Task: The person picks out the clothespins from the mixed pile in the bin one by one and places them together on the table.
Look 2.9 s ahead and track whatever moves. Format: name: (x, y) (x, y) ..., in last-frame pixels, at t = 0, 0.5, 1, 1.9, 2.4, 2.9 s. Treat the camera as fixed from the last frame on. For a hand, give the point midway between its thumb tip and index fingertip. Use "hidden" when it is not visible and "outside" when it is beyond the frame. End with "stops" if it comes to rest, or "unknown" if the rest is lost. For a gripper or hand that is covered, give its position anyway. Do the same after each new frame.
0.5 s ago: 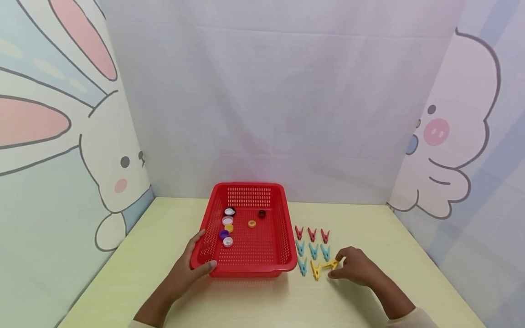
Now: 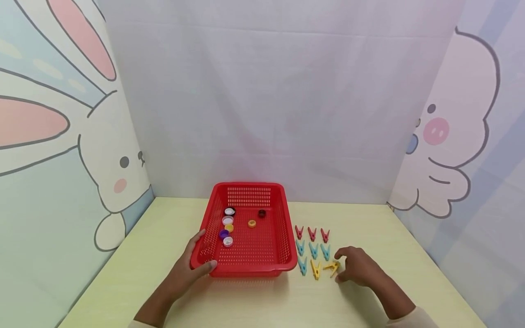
right hand: (338, 275) (344, 277) (346, 286) (340, 275) (337, 278) unknown

